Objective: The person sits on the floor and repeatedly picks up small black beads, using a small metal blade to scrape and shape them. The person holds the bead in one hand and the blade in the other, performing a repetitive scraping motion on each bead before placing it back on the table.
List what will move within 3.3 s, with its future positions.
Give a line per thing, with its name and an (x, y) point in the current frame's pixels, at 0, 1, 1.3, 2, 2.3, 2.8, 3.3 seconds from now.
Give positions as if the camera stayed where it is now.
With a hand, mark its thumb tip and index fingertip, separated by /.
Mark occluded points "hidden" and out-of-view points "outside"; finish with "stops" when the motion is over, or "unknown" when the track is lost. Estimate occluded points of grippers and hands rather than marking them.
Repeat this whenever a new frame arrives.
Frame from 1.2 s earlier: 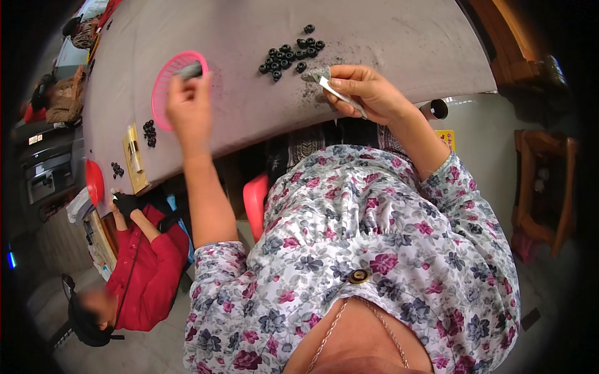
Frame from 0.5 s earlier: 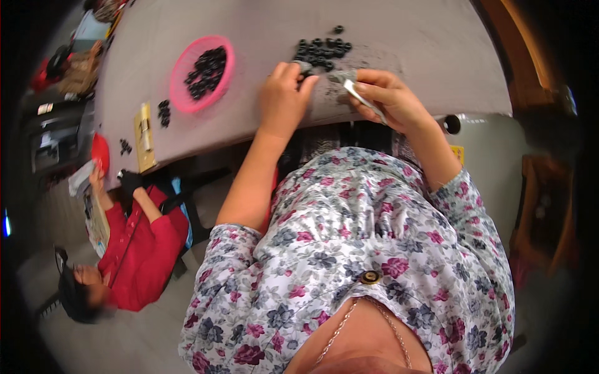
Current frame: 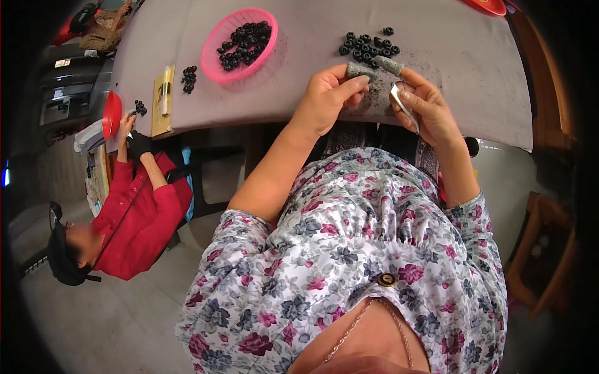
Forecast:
small metal blade: (403, 106) (389, 112) (391, 112) (404, 103) (404, 104) (402, 105) (380, 106)
small black bead: (356, 75) (372, 92) (373, 94) hidden hidden hidden hidden
small black bead: (343, 50) (343, 50) (343, 50) (343, 50) (343, 50) (336, 52) (369, 77)
left hand: (365, 79)/(364, 83) (357, 83)/(365, 92) (358, 85)/(368, 92) (260, 42)/(260, 44) (319, 45)/(308, 42) (336, 58)/(321, 58) (351, 70)/(356, 78)
right hand: (400, 90)/(386, 70) (386, 105)/(372, 96) (389, 106)/(373, 98) (401, 85)/(393, 89) (401, 86)/(392, 89) (399, 88)/(389, 91) (380, 104)/(372, 75)

